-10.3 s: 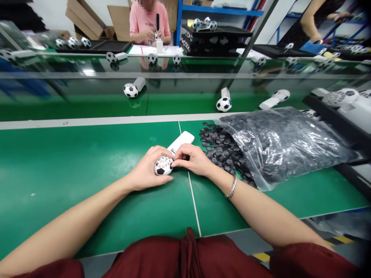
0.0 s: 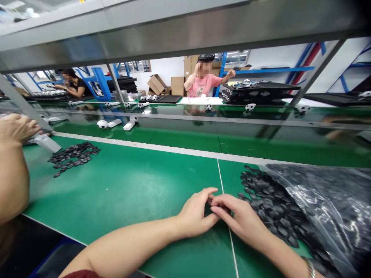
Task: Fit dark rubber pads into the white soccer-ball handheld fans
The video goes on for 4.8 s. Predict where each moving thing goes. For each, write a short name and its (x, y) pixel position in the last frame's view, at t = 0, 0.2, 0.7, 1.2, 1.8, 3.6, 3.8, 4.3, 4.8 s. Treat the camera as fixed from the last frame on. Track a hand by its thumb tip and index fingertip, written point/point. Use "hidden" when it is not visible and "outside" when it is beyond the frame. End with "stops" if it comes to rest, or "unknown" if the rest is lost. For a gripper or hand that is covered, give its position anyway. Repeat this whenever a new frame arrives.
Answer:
white soccer-ball handheld fan: (108, 124) (108, 124) (108, 124) (108, 124) (108, 124) (149, 127) (149, 135) (177, 183) (189, 198)
left hand: (217, 217)/(217, 192) (216, 215)/(216, 192) (219, 212)/(207, 217) (218, 216)/(208, 219) (218, 215)/(209, 220) (149, 134)/(146, 127) (150, 139)/(144, 136) (162, 201)/(177, 189) (201, 217)/(187, 202)
right hand: (214, 209)/(212, 212) (213, 210)/(207, 206) (215, 207)/(212, 210) (216, 204)/(209, 201) (216, 203)/(209, 203) (220, 197)/(216, 196) stops

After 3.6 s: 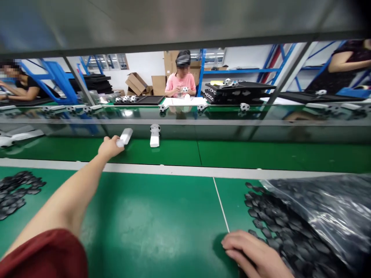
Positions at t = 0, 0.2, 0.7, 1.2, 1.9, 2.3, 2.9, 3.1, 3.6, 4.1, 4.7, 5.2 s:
white soccer-ball handheld fan: (122, 140) (122, 154) (164, 262) outside hidden outside outside outside outside outside outside outside
dark rubber pad: hidden hidden hidden hidden hidden hidden hidden hidden (236, 277) outside outside outside
left hand: (124, 148)/(120, 140) (124, 158)/(116, 154) outside/(166, 250) outside/(183, 275) outside/(204, 221) outside/(206, 224) outside/(207, 228) (203, 275)/(206, 233) (189, 257)/(210, 233) (195, 270)/(209, 235) outside/(211, 236) outside/(212, 238)
right hand: (230, 250)/(225, 251) (233, 251)/(226, 253) (236, 263)/(231, 263) (237, 264)/(232, 263) outside outside/(224, 277) outside/(221, 247) outside/(245, 275) outside outside outside outside/(228, 271)

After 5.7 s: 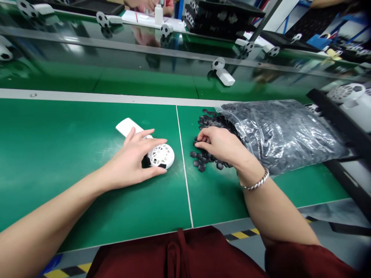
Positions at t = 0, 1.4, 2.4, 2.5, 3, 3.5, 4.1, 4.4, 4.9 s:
white soccer-ball handheld fan: (150, 147) (156, 144) (159, 144) (160, 144) (163, 143) (166, 146) (167, 149) stops
dark rubber pad: (196, 142) (171, 160) (168, 163) (168, 165) (156, 165) hidden hidden hidden hidden
dark rubber pad: hidden hidden hidden hidden (194, 140) (173, 155) (164, 162) stops
left hand: (166, 170)/(166, 142) (162, 170)/(173, 149) (169, 168)/(173, 151) (170, 171)/(173, 152) (158, 168)/(167, 148) (157, 165)/(165, 145) (164, 166)/(169, 149) stops
right hand: (197, 144)/(199, 143) (175, 161)/(171, 161) (171, 157)/(179, 152) (182, 146)/(188, 141) (196, 141)/(196, 140) (177, 155)/(173, 153) (166, 163)/(166, 161) (166, 161)/(167, 162) (165, 163)/(168, 158)

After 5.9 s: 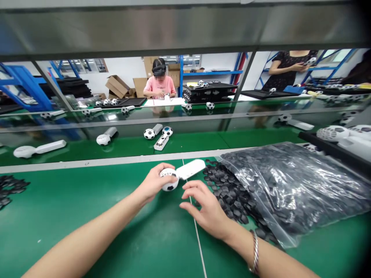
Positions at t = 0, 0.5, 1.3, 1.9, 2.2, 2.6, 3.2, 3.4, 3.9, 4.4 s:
white soccer-ball handheld fan: (181, 175) (194, 136) (223, 134) stops
white soccer-ball handheld fan: (107, 137) (107, 137) (107, 137) (107, 137) (140, 132) (134, 150) (89, 187) stops
white soccer-ball handheld fan: (39, 149) (39, 149) (39, 149) (39, 149) (39, 149) (39, 149) (39, 149) (90, 142) (104, 137) (158, 190)
left hand: (178, 178)/(175, 170) (195, 147)/(191, 136) (176, 146)/(174, 140) (146, 141)/(139, 131) (144, 138)/(141, 134) (133, 162)/(134, 152) (91, 163)/(90, 152) (99, 148)/(97, 142) (113, 145)/(109, 140) (158, 205)/(163, 183)
right hand: (183, 204)/(183, 201) (196, 204)/(195, 191) (205, 203)/(201, 201) (209, 202)/(204, 205) (210, 201)/(204, 204) (208, 200)/(204, 205) (198, 195)/(195, 197) (198, 195)/(196, 199) (197, 190)/(195, 192) (190, 195)/(187, 198)

